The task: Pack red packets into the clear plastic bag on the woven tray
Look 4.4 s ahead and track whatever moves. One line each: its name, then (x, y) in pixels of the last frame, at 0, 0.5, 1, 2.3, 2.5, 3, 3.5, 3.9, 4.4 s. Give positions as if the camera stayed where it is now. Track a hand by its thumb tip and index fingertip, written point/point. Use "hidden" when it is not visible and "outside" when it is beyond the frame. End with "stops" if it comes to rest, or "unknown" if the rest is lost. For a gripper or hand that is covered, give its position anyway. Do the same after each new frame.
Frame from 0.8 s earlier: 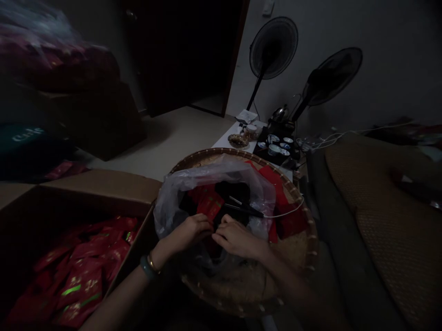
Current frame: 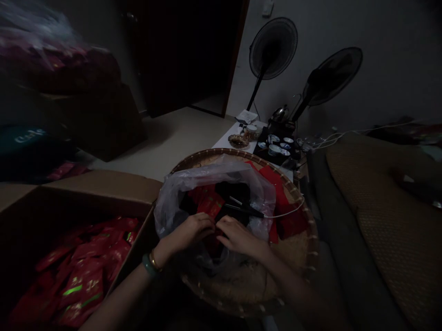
red foil packet: (215, 243) (215, 241) (217, 239) (217, 236) (219, 235) (219, 234) (217, 234) (219, 224) (219, 222)
left hand: (215, 231)/(217, 234) (216, 229)/(217, 232) (218, 233)/(212, 236) (213, 228)/(211, 229) (217, 225)/(215, 226) (225, 220)/(219, 222) (229, 228)/(223, 229) (229, 226)/(225, 224) (228, 230)/(224, 225)
right hand: (219, 238)/(218, 234) (221, 233)/(220, 236) (223, 239)/(219, 233) (226, 230)/(223, 227) (226, 225)/(225, 224) (225, 216)/(226, 217) (218, 214)/(220, 216) (221, 218)/(223, 216) (222, 217)/(224, 217)

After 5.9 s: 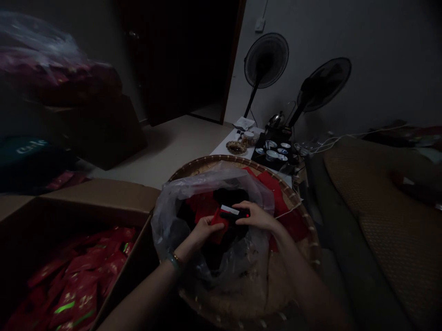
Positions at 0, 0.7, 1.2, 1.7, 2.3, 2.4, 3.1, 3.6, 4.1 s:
black handheld heat sealer: (237, 213) (234, 212) (235, 211) (235, 213) (234, 214) (234, 214) (237, 212) (241, 211) (246, 217)
left hand: (226, 225)/(226, 221) (228, 227)/(228, 224) (220, 216)/(225, 222) (221, 217)/(224, 221) (220, 218)/(221, 221) (220, 218)/(220, 221) (220, 219)/(219, 223) (218, 215)/(217, 218) (220, 216)/(220, 217)
right hand: (236, 222)/(231, 207) (232, 219)/(229, 210) (233, 218)/(230, 209) (233, 218)/(230, 211) (232, 220)/(229, 212) (232, 220)/(229, 212) (235, 218)/(231, 208) (237, 214)/(236, 205) (225, 215)/(226, 219)

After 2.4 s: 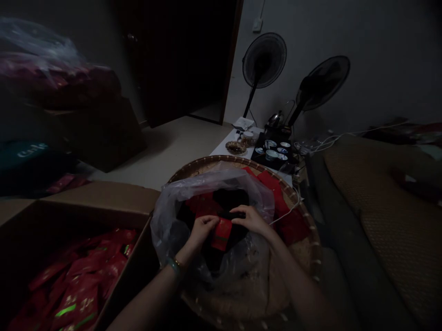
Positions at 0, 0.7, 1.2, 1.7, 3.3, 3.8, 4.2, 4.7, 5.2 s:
red foil packet: (205, 206) (205, 206) (205, 206) (205, 206) (204, 214) (205, 215) (208, 213) (211, 215) (216, 226)
black handheld heat sealer: (234, 215) (237, 212) (241, 212) (245, 218) stops
right hand: (232, 221)/(229, 213) (234, 219)/(231, 209) (237, 214)/(236, 206) (225, 216)/(226, 220) (212, 221)/(213, 205) (215, 217)/(217, 201) (222, 207)/(221, 206) (223, 220)/(228, 216) (217, 224)/(217, 216)

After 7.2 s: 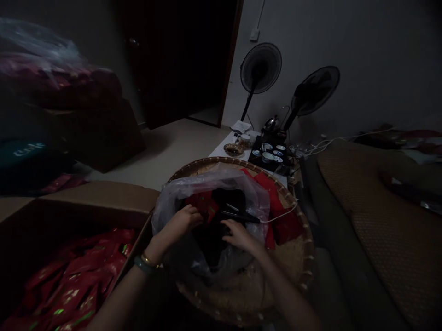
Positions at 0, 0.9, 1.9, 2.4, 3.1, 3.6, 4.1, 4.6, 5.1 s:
red foil packet: (204, 221) (202, 226) (202, 227) (206, 227) (206, 231) (206, 232) (207, 232) (205, 232) (202, 228)
left hand: (204, 222)/(204, 224) (198, 221)/(200, 224) (198, 223)/(201, 224) (201, 225)/(204, 226) (202, 232)/(204, 233) (203, 232)/(206, 233) (204, 232)/(207, 232) (202, 229)/(204, 230) (198, 224)/(200, 224)
right hand: (225, 237)/(219, 222) (211, 250)/(198, 236) (220, 222)/(218, 217) (226, 224)/(222, 215) (212, 228)/(204, 219) (212, 226)/(202, 220) (210, 228)/(205, 224) (210, 225)/(200, 216) (216, 240)/(209, 232)

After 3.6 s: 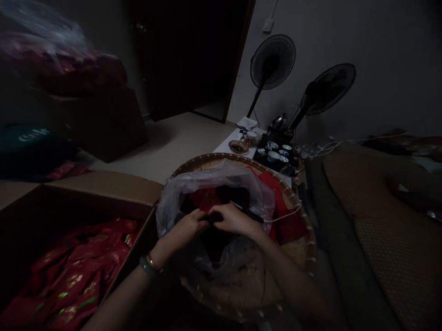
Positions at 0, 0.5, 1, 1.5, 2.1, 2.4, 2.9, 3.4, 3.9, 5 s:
left hand: (207, 228)/(210, 229) (208, 228)/(211, 228) (206, 225)/(208, 226) (202, 220)/(204, 220) (201, 219)/(202, 220) (201, 219)/(203, 219) (203, 221)/(207, 220) (204, 221)/(207, 222) (204, 224)/(209, 225) (208, 222)/(210, 223)
right hand: (216, 223)/(207, 216) (215, 225)/(209, 220) (215, 221)/(205, 212) (218, 236)/(211, 228) (215, 234)/(208, 234) (220, 228)/(213, 226) (217, 210)/(214, 207) (220, 220)/(217, 210) (212, 219)/(209, 218) (214, 226)/(212, 218)

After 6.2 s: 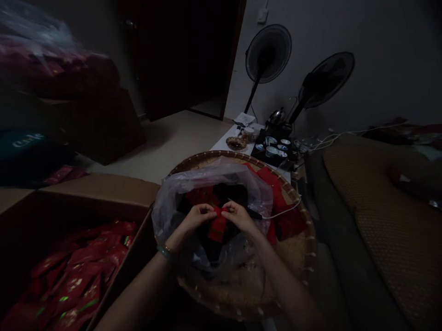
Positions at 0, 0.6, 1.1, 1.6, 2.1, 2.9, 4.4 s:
left hand: (219, 213)/(215, 213) (223, 216)/(220, 216) (223, 214)/(217, 214) (226, 235)/(223, 230) (225, 227)/(225, 225) (224, 224)/(223, 216) (221, 219)/(221, 217)
right hand: (221, 213)/(222, 209) (221, 213)/(223, 214) (220, 214)/(221, 212) (222, 209)/(223, 210) (221, 211)/(222, 210) (227, 225)/(226, 224) (224, 218)/(222, 219)

